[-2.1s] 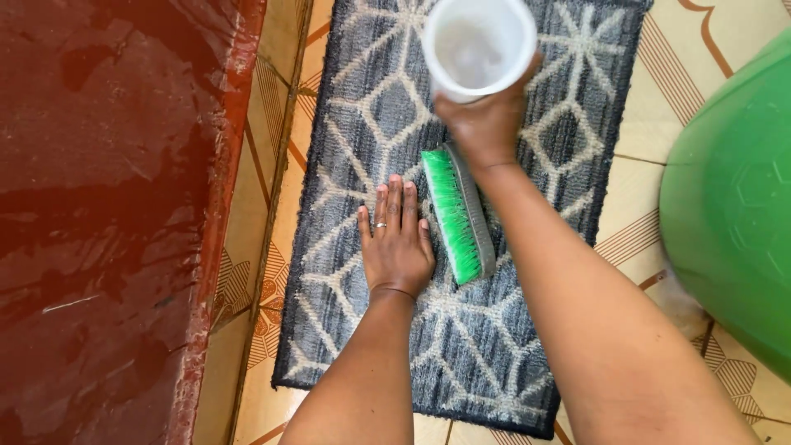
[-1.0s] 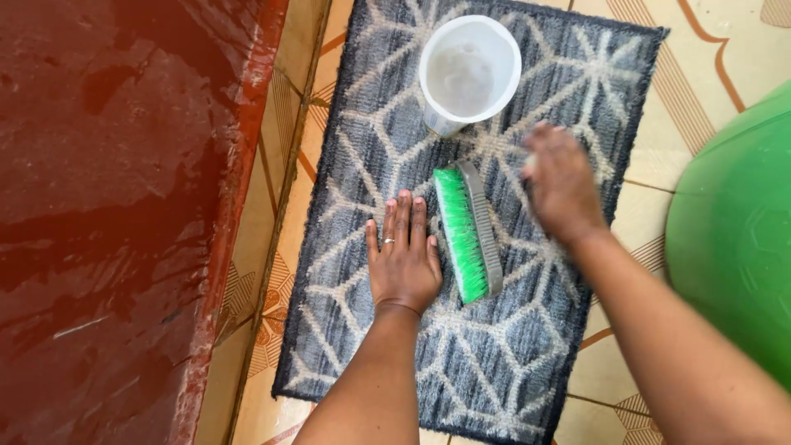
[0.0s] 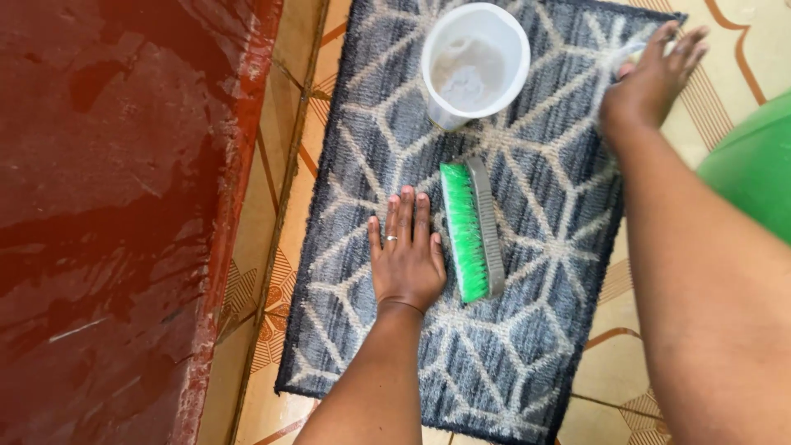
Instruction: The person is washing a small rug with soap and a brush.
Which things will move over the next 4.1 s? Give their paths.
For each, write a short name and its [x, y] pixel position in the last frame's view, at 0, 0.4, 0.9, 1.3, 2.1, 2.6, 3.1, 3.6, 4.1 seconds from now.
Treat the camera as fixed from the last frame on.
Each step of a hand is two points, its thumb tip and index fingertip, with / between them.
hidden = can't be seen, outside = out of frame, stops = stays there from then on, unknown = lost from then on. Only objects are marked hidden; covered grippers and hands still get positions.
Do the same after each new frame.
white plastic cup: [473, 67] [473, 67] [473, 67] [473, 67] [381, 352] [449, 396] [659, 348] [665, 349] [678, 347]
cream soap bar: [634, 59] [533, 15] [524, 166] [533, 184] [551, 221] stops
left hand: [431, 235]/[420, 194] [436, 236]/[423, 194] [434, 236]/[421, 194] [432, 239]/[418, 196] [399, 282]/[390, 247] [404, 279]/[379, 238] [466, 319]/[448, 270] stops
right hand: [641, 73]/[678, 14] [546, 24]/outside [510, 184]/[507, 153] [466, 127]/[477, 96] [372, 386]/[393, 386] [451, 436]/[451, 424] [647, 383]/[654, 401] [645, 386]/[676, 371] [632, 363]/[632, 308]

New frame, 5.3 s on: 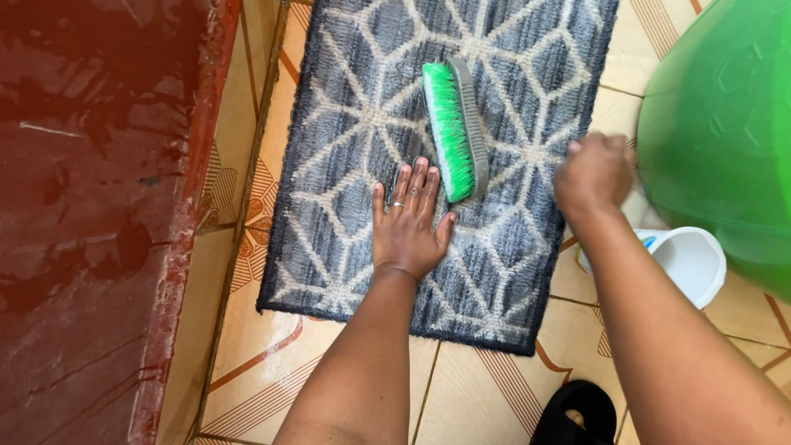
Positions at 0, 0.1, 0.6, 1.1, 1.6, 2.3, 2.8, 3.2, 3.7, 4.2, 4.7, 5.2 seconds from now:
gray scrub brush with green bristles: [455, 130] [455, 130] [435, 183] [386, 199] [394, 146] [354, 96] [304, 180] [394, 183] [390, 304] [381, 359] [426, 362] [493, 388]
left hand: [449, 211]/[433, 168] [449, 212]/[433, 168] [417, 210]/[413, 167] [351, 200]/[317, 160] [348, 211]/[318, 166] [344, 214]/[311, 171] [321, 215]/[285, 182] [314, 218]/[295, 190] [332, 264]/[295, 224] [368, 321]/[305, 264] [390, 325]/[317, 270] [404, 335]/[322, 269]
right hand: [569, 150]/[580, 146] [508, 110]/[518, 106] [434, 190]/[441, 137] [403, 212]/[435, 179] [403, 162]/[402, 117] [352, 128]/[314, 82] [316, 185]/[265, 158] [388, 216]/[352, 160] [389, 328]/[386, 262] [392, 381]/[390, 316] [426, 381]/[428, 320] [494, 402]/[499, 342]

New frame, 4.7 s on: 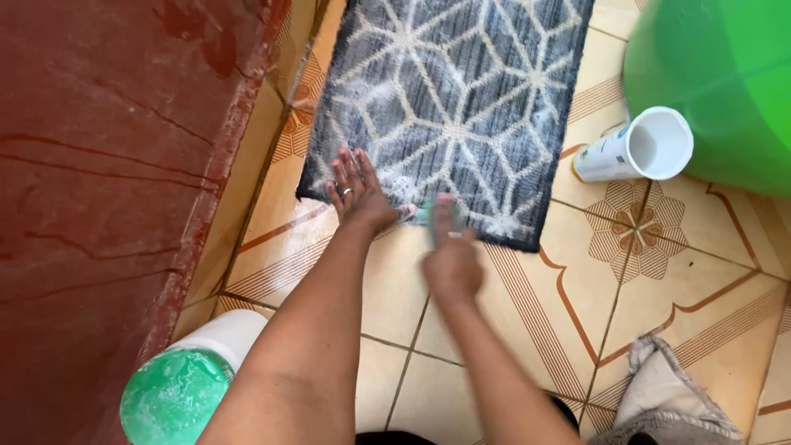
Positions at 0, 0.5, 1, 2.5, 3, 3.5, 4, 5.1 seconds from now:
gray scrub brush with green bristles: [445, 235] [502, 264] [519, 262] [525, 260] [537, 265] [520, 248] [447, 220] [347, 190]
left hand: [414, 210]/[356, 153] [426, 218]/[361, 152] [423, 225]/[359, 160] [371, 202]/[325, 155] [374, 201]/[328, 153] [369, 200]/[326, 156] [370, 196]/[327, 152] [351, 211]/[294, 171]
right hand: [443, 258]/[449, 199] [501, 280]/[509, 225] [510, 265]/[523, 207] [530, 268]/[492, 241] [552, 286]/[514, 248] [537, 268]/[509, 231] [464, 240]/[427, 200] [348, 198]/[312, 164]

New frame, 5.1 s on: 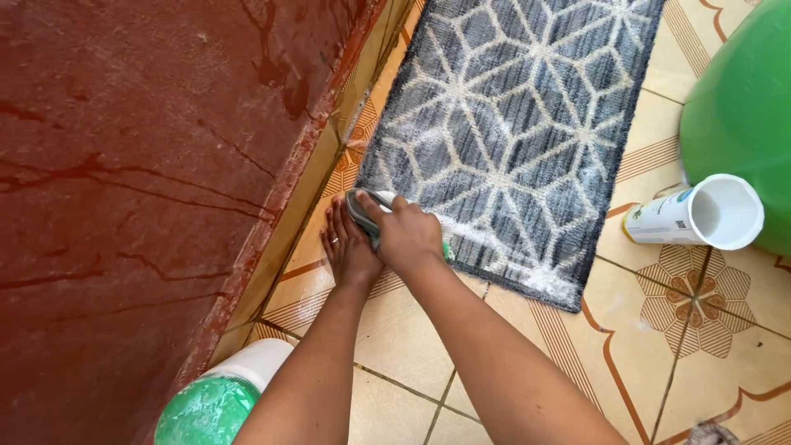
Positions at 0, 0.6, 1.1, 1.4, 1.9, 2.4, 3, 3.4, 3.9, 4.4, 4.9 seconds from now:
gray scrub brush with green bristles: [389, 222] [380, 231] [371, 213] [397, 161] [396, 169] [417, 169] [570, 178] [514, 218] [577, 172] [523, 248] [563, 270]
gray patterned rug: [517, 104] [517, 104] [517, 104] [517, 104] [517, 104] [517, 104] [517, 104] [519, 102] [498, 119] stops
left hand: [389, 242]/[338, 200] [366, 236]/[341, 209] [381, 236]/[339, 212] [385, 229]/[342, 211] [394, 220]/[352, 201] [398, 208]/[364, 190] [391, 213]/[363, 183] [496, 244]/[423, 188] [439, 253]/[397, 192] [511, 268]/[439, 206] [505, 274]/[439, 213]
right hand: [390, 231]/[358, 195] [381, 241]/[349, 203] [371, 224]/[341, 185] [404, 180]/[379, 136] [415, 184]/[378, 150] [434, 172]/[399, 146] [558, 195]/[559, 184] [515, 248]/[500, 186] [573, 198]/[575, 144] [554, 250]/[558, 216] [581, 287]/[558, 249]

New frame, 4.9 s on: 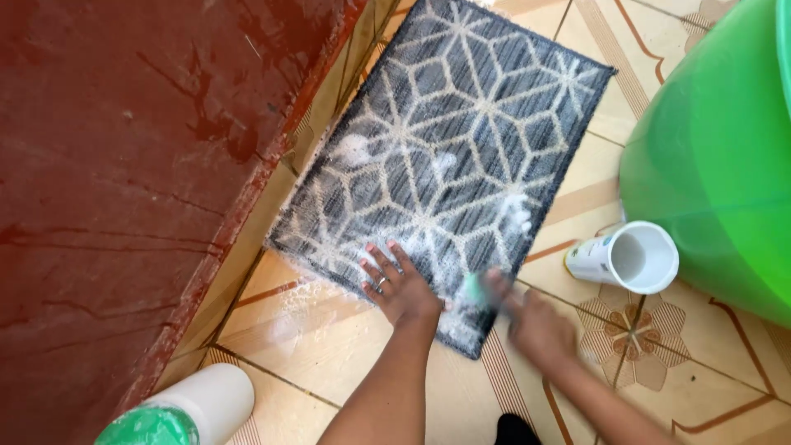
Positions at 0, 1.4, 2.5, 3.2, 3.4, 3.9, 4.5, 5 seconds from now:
gray scrub brush with green bristles: [504, 304] [461, 278] [383, 195] [435, 200] [408, 261] [460, 219] [440, 268] [499, 280]
left hand: [447, 307]/[388, 247] [436, 298]/[404, 239] [406, 278]/[337, 219] [404, 277]/[333, 215] [399, 265]/[333, 205] [406, 284]/[332, 220] [421, 273]/[359, 222] [424, 303]/[363, 230]
right hand: [520, 320]/[501, 283] [474, 306]/[454, 250] [390, 220]/[364, 176] [430, 224]/[435, 185] [426, 279]/[388, 235] [462, 238]/[441, 197] [457, 292]/[422, 243] [507, 279]/[490, 243]

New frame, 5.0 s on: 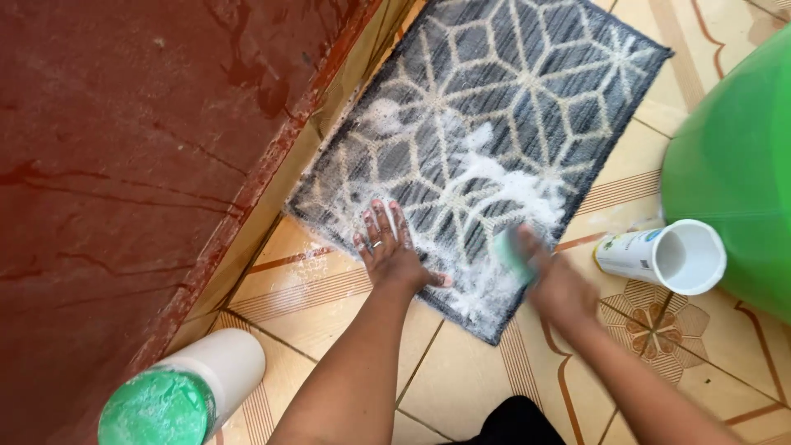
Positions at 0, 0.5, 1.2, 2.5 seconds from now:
gray scrub brush with green bristles: [528, 265] [532, 218] [494, 265] [501, 277]
right hand: [535, 264]/[522, 225] [526, 241]/[532, 187] [508, 280]/[479, 217] [515, 314]/[485, 255]

